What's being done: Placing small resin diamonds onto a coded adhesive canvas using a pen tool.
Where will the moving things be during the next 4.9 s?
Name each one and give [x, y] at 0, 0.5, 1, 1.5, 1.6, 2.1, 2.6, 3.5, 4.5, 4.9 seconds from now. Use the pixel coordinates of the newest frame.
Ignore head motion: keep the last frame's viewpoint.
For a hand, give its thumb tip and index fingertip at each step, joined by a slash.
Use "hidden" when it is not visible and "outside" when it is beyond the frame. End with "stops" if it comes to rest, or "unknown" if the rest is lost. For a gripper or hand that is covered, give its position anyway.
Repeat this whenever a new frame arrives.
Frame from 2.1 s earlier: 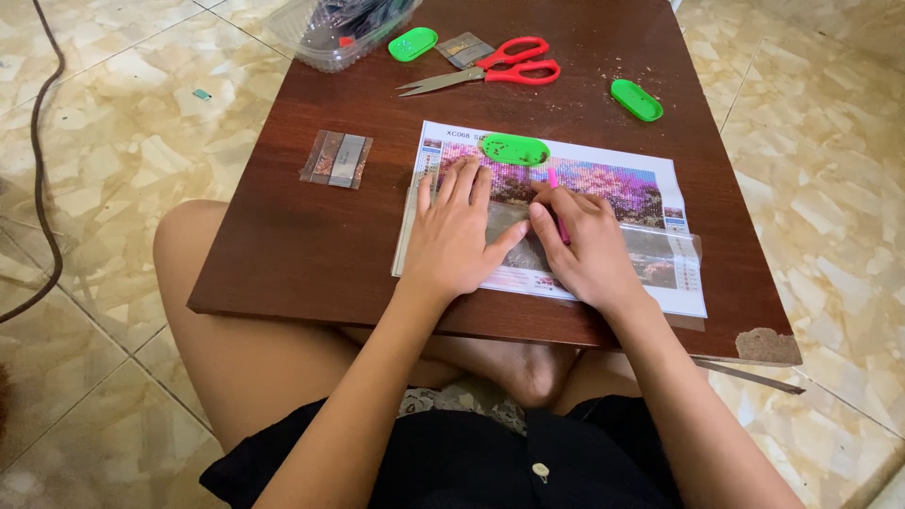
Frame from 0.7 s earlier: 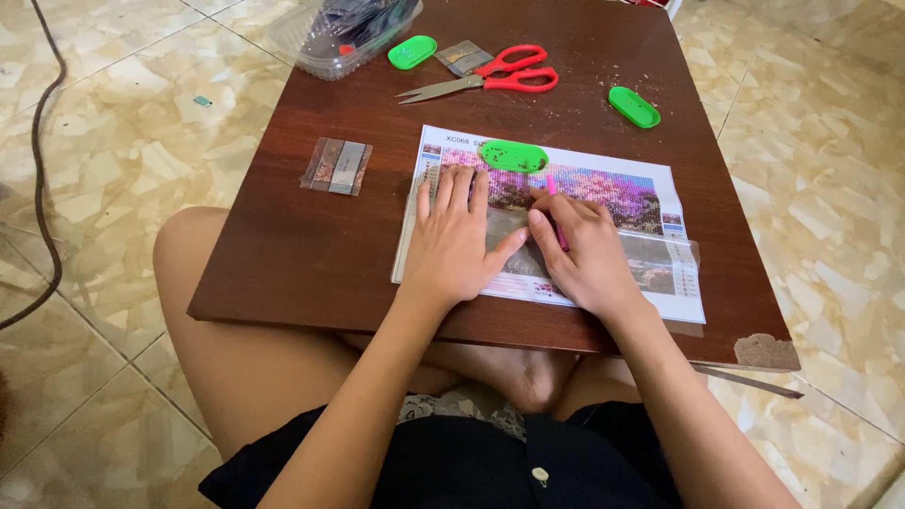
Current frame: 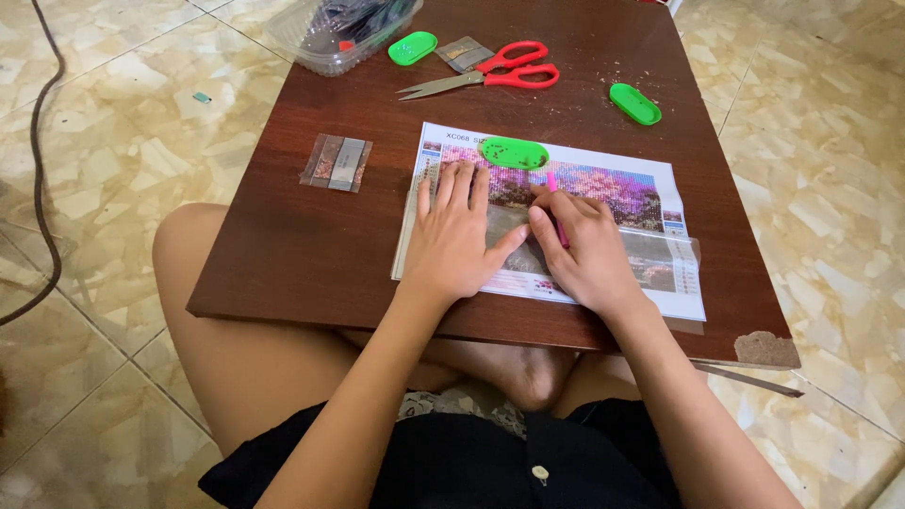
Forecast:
left hand: [526, 228]/[483, 172] [527, 228]/[481, 174] [529, 229]/[484, 175] [526, 230]/[485, 176] [525, 230]/[484, 177] [528, 228]/[482, 175] [528, 228]/[483, 176] [525, 230]/[479, 176] [515, 196]/[444, 149] [466, 164]/[414, 142]

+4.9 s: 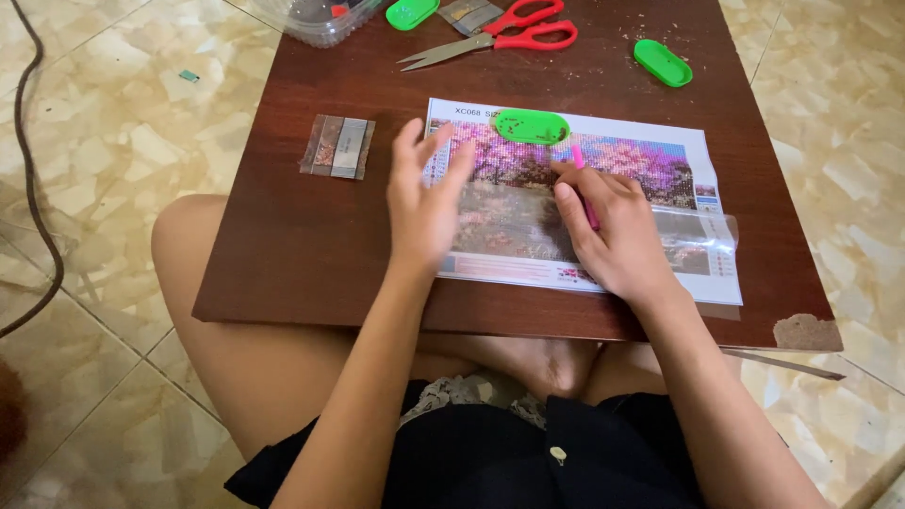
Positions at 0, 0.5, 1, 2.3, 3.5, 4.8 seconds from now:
pink diamond painting pen: [584, 188] [581, 184] [583, 184] [584, 184] [585, 185] [599, 171]
left hand: [481, 146]/[420, 120] [412, 137]/[397, 133] [423, 146]/[396, 124] [426, 143]/[403, 128] [427, 144]/[403, 132] [458, 175]/[445, 143]
right hand: [561, 187]/[553, 195] [561, 186]/[550, 193] [559, 187]/[550, 192] [562, 188]/[551, 195] [562, 185]/[550, 192] [571, 172]/[563, 170]

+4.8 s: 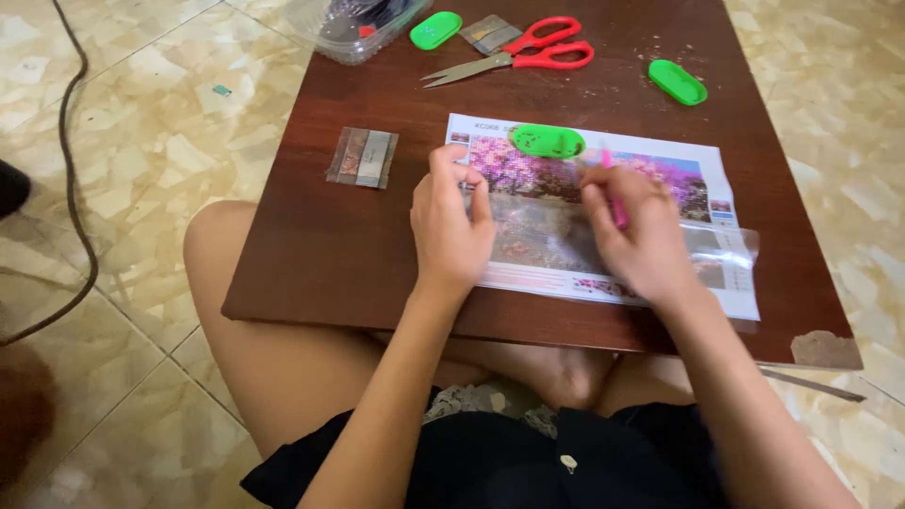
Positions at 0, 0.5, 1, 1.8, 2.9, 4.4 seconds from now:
pink diamond painting pen: [614, 188] [551, 93] [511, 84] [503, 91] [503, 88] [628, 119]
left hand: [475, 190]/[465, 159] [452, 171]/[461, 138] [450, 191]/[460, 143] [449, 189]/[459, 146] [450, 190]/[461, 153] [545, 162]/[522, 151]
right hand: [586, 189]/[578, 187] [542, 72]/[520, 87] [487, 83]/[496, 100] [478, 91]/[490, 110] [479, 91]/[491, 105] [616, 98]/[616, 129]

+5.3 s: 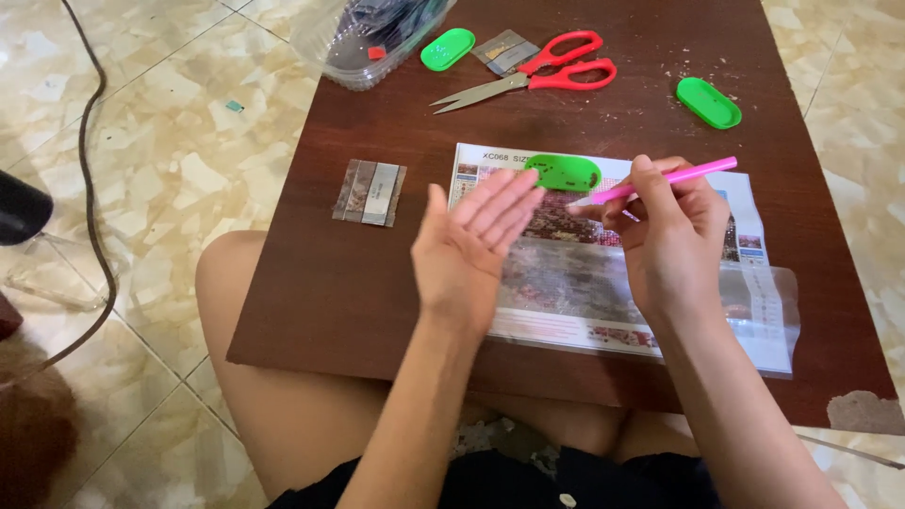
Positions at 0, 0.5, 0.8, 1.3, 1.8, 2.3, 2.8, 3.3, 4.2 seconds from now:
pink diamond painting pen: [652, 182] [620, 201] [621, 206] [583, 192] [471, 159] [467, 163] [537, 139] [605, 163] [627, 132]
green tray with dark diamonds: [563, 173] [563, 173] [563, 173] [563, 173] [563, 173] [563, 173] [563, 173] [562, 172] [583, 144]
left hand: [432, 188]/[512, 172] [391, 171]/[443, 165] [426, 186]/[455, 163] [409, 189]/[406, 167] [426, 215]/[409, 192] [422, 215]/[405, 199] [422, 217]/[407, 201] [426, 201]/[437, 183] [427, 197]/[435, 185]
right hand: [638, 161]/[634, 195] [606, 180]/[600, 206] [608, 185]/[603, 214] [557, 173]/[549, 189] [451, 149]/[455, 167] [448, 154]/[455, 173] [516, 124]/[508, 143] [600, 135]/[579, 157] [629, 106]/[606, 125]

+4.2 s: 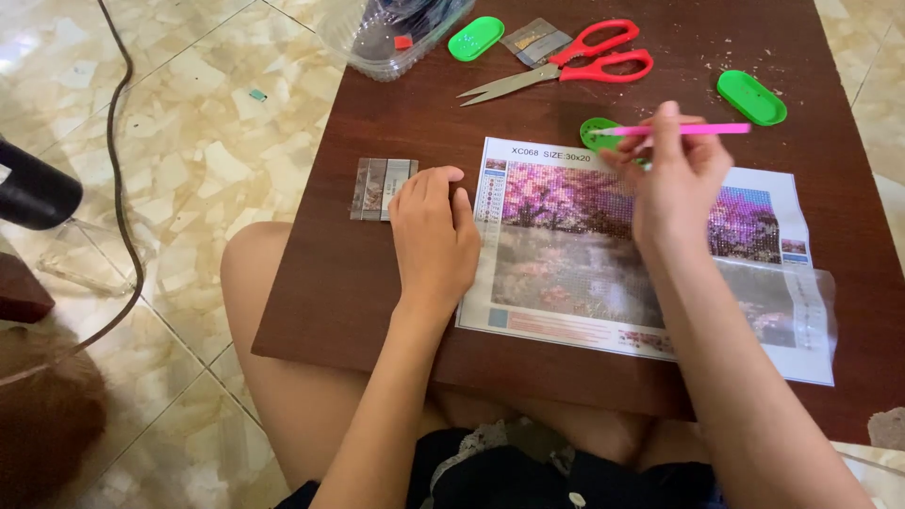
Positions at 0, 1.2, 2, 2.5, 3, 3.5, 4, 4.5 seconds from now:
pink diamond painting pen: [669, 130] [822, 215] [655, 139] [618, 143] [589, 128] [803, 191] [816, 199] [825, 202]
left hand: [455, 194]/[463, 181] [475, 201]/[471, 183] [537, 206]/[539, 172] [535, 208]/[536, 174] [534, 209]/[534, 175] [558, 203]/[527, 166] [568, 202]/[536, 164] [612, 219]/[589, 170]
right hand: [673, 102]/[647, 122] [819, 191]/[794, 215] [629, 123]/[619, 137] [592, 133]/[590, 146] [561, 130]/[569, 142] [795, 168]/[764, 187] [815, 171]/[795, 203] [823, 176]/[794, 204]

